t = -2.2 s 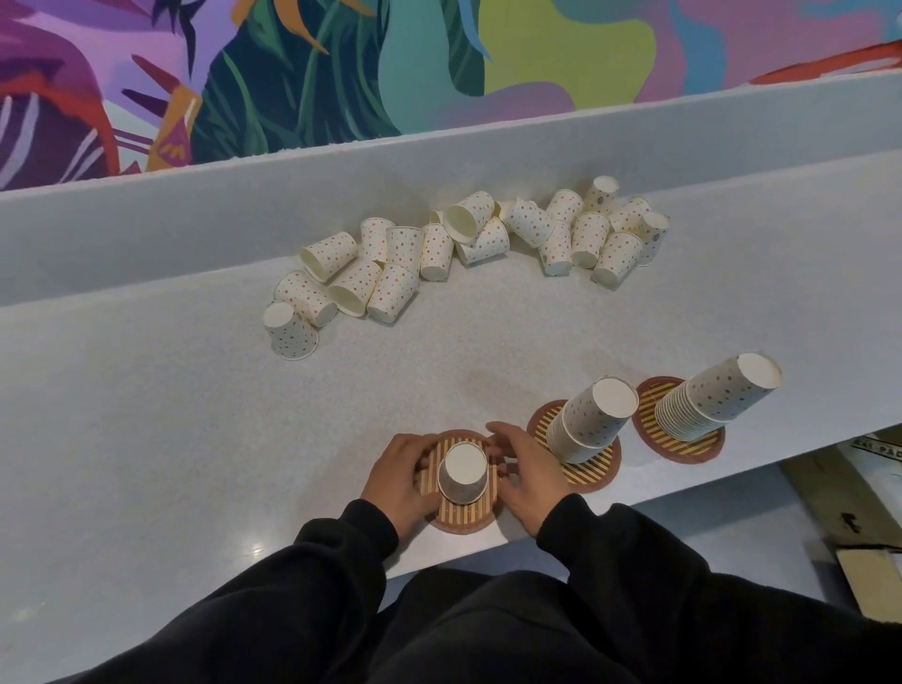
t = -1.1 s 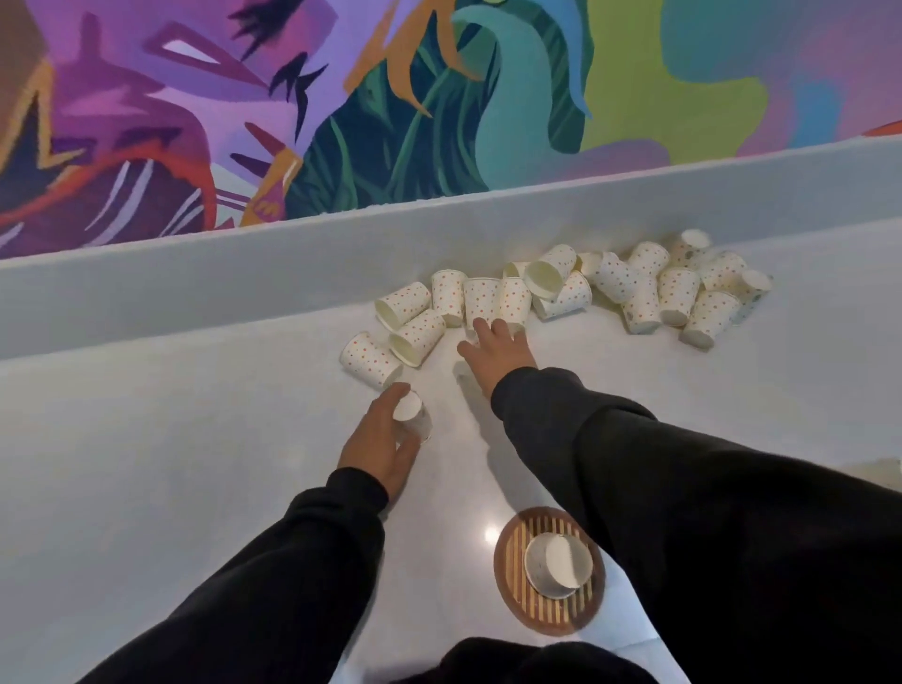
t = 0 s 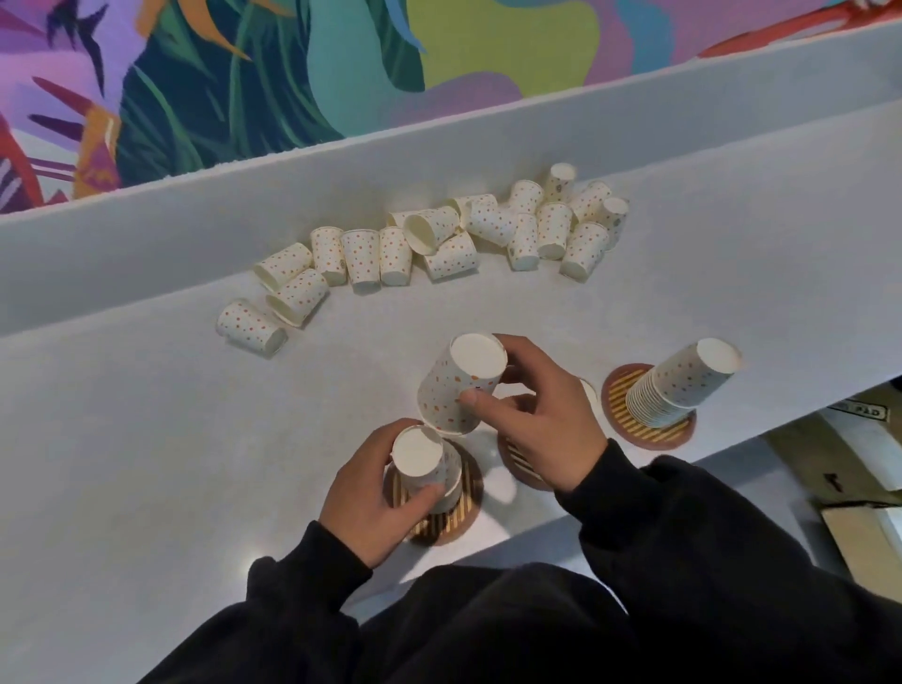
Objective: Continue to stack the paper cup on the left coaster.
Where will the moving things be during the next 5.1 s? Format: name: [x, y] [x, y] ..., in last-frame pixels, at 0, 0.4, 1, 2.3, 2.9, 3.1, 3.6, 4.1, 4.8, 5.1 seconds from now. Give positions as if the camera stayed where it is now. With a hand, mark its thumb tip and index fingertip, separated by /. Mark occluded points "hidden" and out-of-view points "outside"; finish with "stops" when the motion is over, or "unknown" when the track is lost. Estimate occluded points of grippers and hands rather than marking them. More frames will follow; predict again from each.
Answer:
dotted paper cup: [423, 463] [435, 484] hidden hidden hidden hidden hidden hidden hidden hidden
dotted paper cup: [462, 381] [464, 420] [440, 466] [430, 482] [430, 482] [430, 482] [430, 482] hidden hidden hidden
dotted paper cup: [451, 257] [451, 257] [451, 257] [418, 385] [425, 361] [428, 370] [457, 358] [462, 377] [444, 441] [433, 466]
dotted paper cup: [251, 327] [251, 327] [251, 327] [251, 327] [270, 320] [288, 346] [389, 416] [428, 477] [429, 496] hidden
left hand: [447, 486]/[424, 426] [454, 506]/[431, 452] [444, 518]/[425, 457] [400, 388]/[403, 385] [244, 350]/[256, 305] [262, 358]/[278, 325] [420, 451]/[393, 393] [457, 507]/[431, 449] [441, 521]/[429, 466] [441, 514]/[420, 469]
right hand: [474, 388]/[479, 339] [472, 434]/[484, 380] [444, 483]/[449, 427] [406, 393]/[429, 366] [408, 381]/[436, 340] [414, 390]/[442, 348] [443, 388]/[480, 337] [455, 420]/[490, 358] [445, 481]/[470, 408] [431, 502]/[444, 431]

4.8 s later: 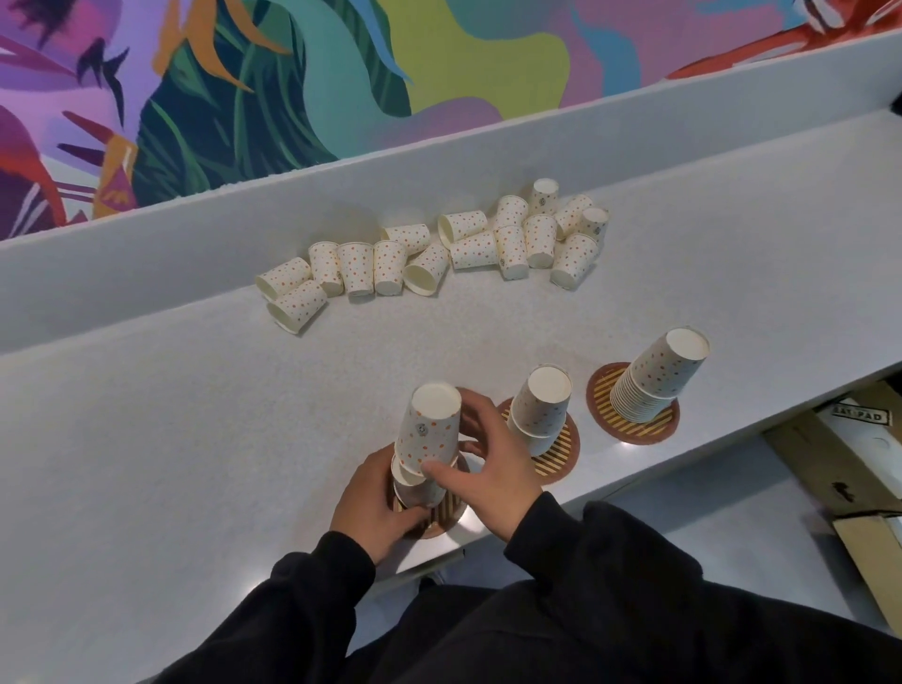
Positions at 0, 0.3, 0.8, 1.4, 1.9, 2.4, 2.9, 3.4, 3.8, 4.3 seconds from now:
dotted paper cup: [428, 430] [417, 455] [420, 467] [419, 473] stops
dotted paper cup: [297, 306] [297, 306] [297, 306] [297, 306] [297, 306] [297, 297] [312, 317] [261, 300] [297, 272] [397, 407]
dotted paper cup: [357, 269] [357, 269] [357, 269] [357, 269] [357, 269] [357, 269] [354, 274] [323, 281] [370, 340] [427, 446]
left hand: [428, 512]/[416, 457] [428, 505]/[410, 464] [427, 508]/[412, 461] [425, 510]/[408, 458] [308, 388]/[312, 366] [297, 319]/[281, 294] [312, 341]/[302, 305] [289, 316]/[256, 291] [313, 303]/[281, 263] [419, 445]/[377, 377]
right hand: [426, 463]/[450, 395] [414, 486]/[427, 419] [417, 499]/[421, 443] [419, 500]/[414, 444] [403, 380]/[378, 336] [367, 283]/[359, 260] [364, 287]/[347, 271] [329, 296]/[339, 271] [354, 349]/[363, 316] [414, 463]/[420, 394]

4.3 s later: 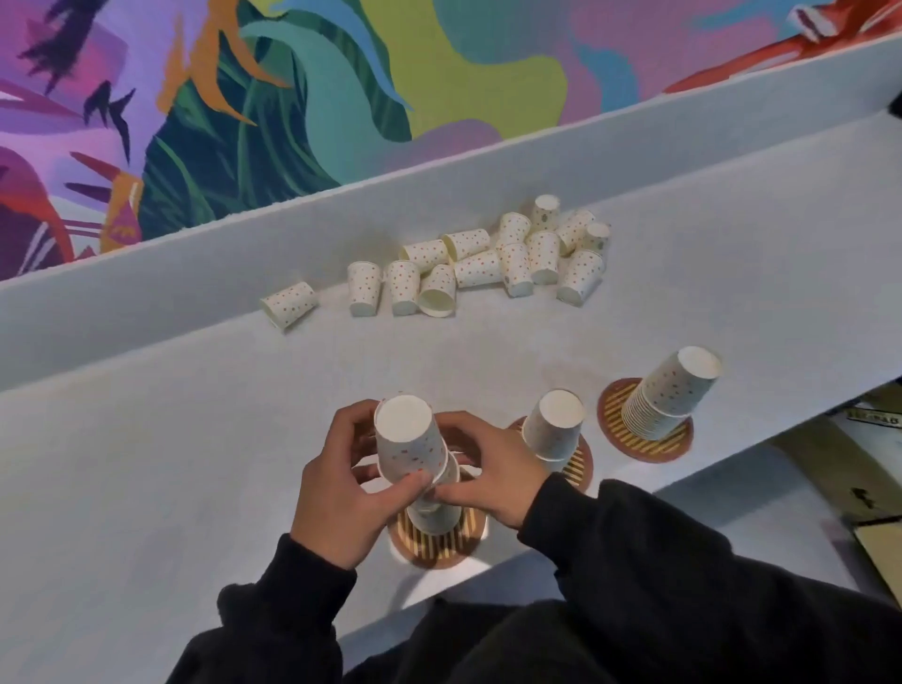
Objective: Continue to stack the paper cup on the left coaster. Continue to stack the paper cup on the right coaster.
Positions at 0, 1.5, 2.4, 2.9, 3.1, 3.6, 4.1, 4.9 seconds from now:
dotted paper cup: [409, 440] [434, 502] [424, 495] [424, 495] [424, 495] [424, 495] [424, 495] hidden
dotted paper cup: [289, 303] [289, 303] [293, 302] [315, 333] [331, 343] [328, 327] [366, 386] [432, 500]
dotted paper cup: [364, 288] [364, 288] [364, 288] [369, 275] [371, 276] [349, 264] [407, 310] [444, 408]
left hand: [433, 478]/[387, 410] [449, 541]/[431, 478] [296, 331]/[285, 303] [310, 347]/[295, 319] [328, 357]/[314, 330] [335, 339]/[315, 317] [366, 413]/[350, 360] [455, 539]/[429, 472]
right hand: [428, 496]/[430, 423] [448, 528]/[441, 474] [392, 296]/[387, 275] [372, 301]/[359, 296] [371, 298]/[362, 290] [337, 260]/[355, 244] [415, 294]/[423, 285] [457, 400]/[462, 370]

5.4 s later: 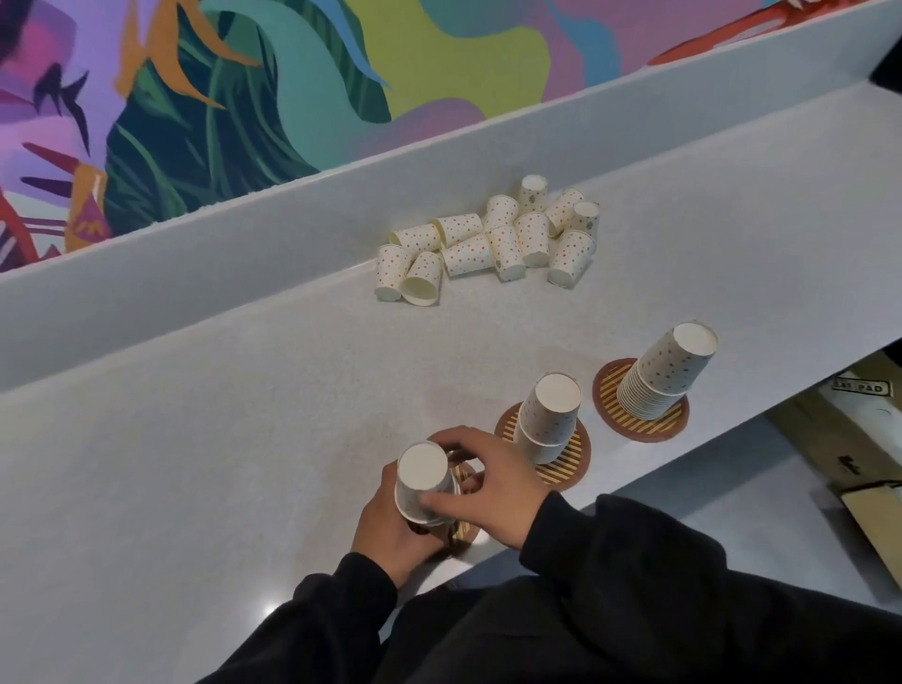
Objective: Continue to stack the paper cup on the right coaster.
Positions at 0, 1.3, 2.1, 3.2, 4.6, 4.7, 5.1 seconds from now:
dotted paper cup: [390, 272] [390, 272] [391, 269] [370, 344] [426, 506] hidden hidden
dotted paper cup: [423, 278] [423, 278] [423, 275] [449, 331] [425, 476] [427, 485] [420, 477]
left hand: [458, 533]/[425, 467] [390, 485]/[402, 457] [389, 269]/[366, 269] [360, 363]/[333, 318] [441, 530]/[414, 490] stops
right hand: [424, 495]/[430, 441] [460, 494]/[443, 439] [415, 263]/[441, 273] [437, 362]/[457, 320] [432, 510]/[434, 445] [435, 514]/[437, 454] [447, 526]/[447, 463]

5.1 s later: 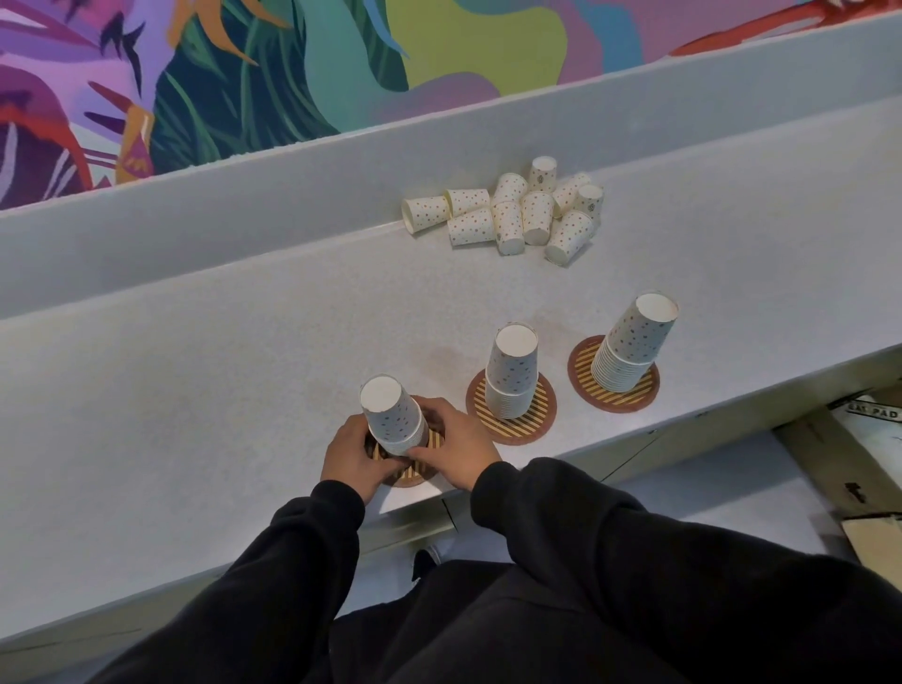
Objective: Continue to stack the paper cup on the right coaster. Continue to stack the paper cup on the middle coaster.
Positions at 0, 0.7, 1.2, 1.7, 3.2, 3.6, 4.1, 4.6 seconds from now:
dotted paper cup: [426, 213] [426, 213] [426, 213] [433, 210] [384, 296] [379, 386] [399, 434] hidden
dotted paper cup: [472, 227] [472, 227] [472, 227] [461, 229] [449, 261] [429, 316] [381, 381] [389, 406]
left hand: [410, 462]/[385, 421] [335, 419]/[354, 387] [381, 246]/[387, 224] [411, 234]/[421, 197] [397, 302]/[378, 266] [399, 402]/[370, 354] [418, 446]/[392, 405] [415, 453]/[389, 407]
right hand: [406, 453]/[416, 400] [418, 391]/[418, 339] [469, 231]/[474, 212] [468, 242]/[460, 213] [437, 260]/[452, 223] [420, 324]/[434, 276] [377, 401]/[387, 342] [389, 441]/[398, 385]

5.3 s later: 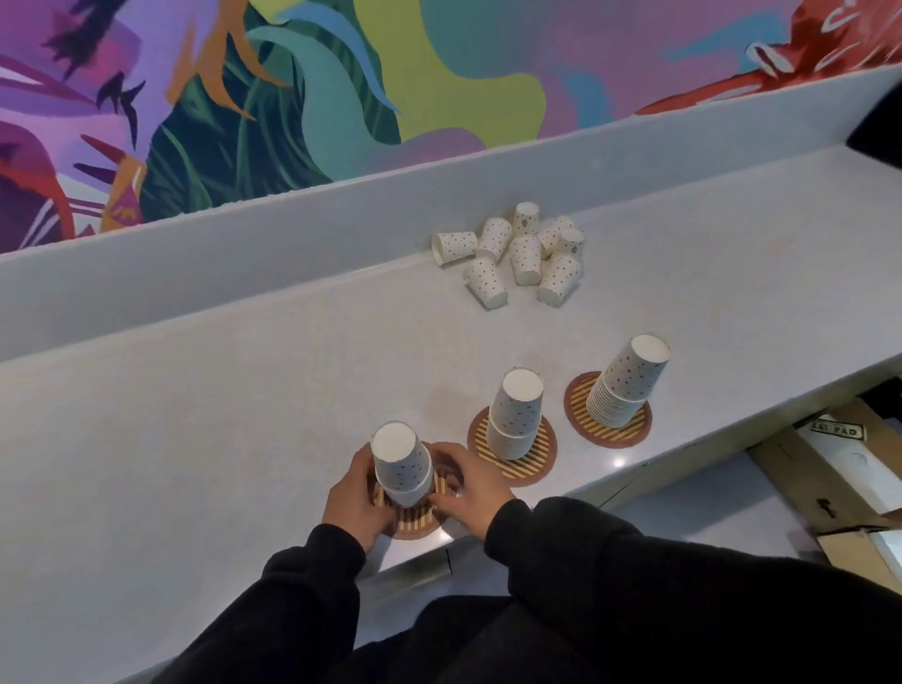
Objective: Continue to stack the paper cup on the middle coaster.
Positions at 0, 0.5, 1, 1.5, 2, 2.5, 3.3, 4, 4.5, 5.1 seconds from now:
dotted paper cup: [486, 283] [486, 283] [514, 243] [538, 224] [575, 196] [570, 305] [534, 404] [433, 426] hidden hidden
dotted paper cup: [558, 279] [558, 279] [560, 272] [545, 300] [570, 236] [550, 279] [525, 371] [398, 430] [398, 460] [400, 461]
left hand: [398, 507]/[382, 450] [390, 313]/[418, 288] [481, 279]/[509, 263] [477, 293]/[489, 279] [533, 260]/[523, 228] [559, 357]/[529, 312] [545, 434]/[511, 383] [437, 442]/[396, 391] [426, 502]/[389, 454] [428, 505]/[394, 465]
right hand: [431, 501]/[428, 448] [534, 291]/[531, 282] [566, 273]/[553, 264] [560, 290]/[548, 279] [589, 220]/[589, 201] [574, 264]/[571, 236] [541, 372]/[543, 331] [410, 449]/[400, 391] [417, 490]/[417, 439] [429, 499]/[422, 447]

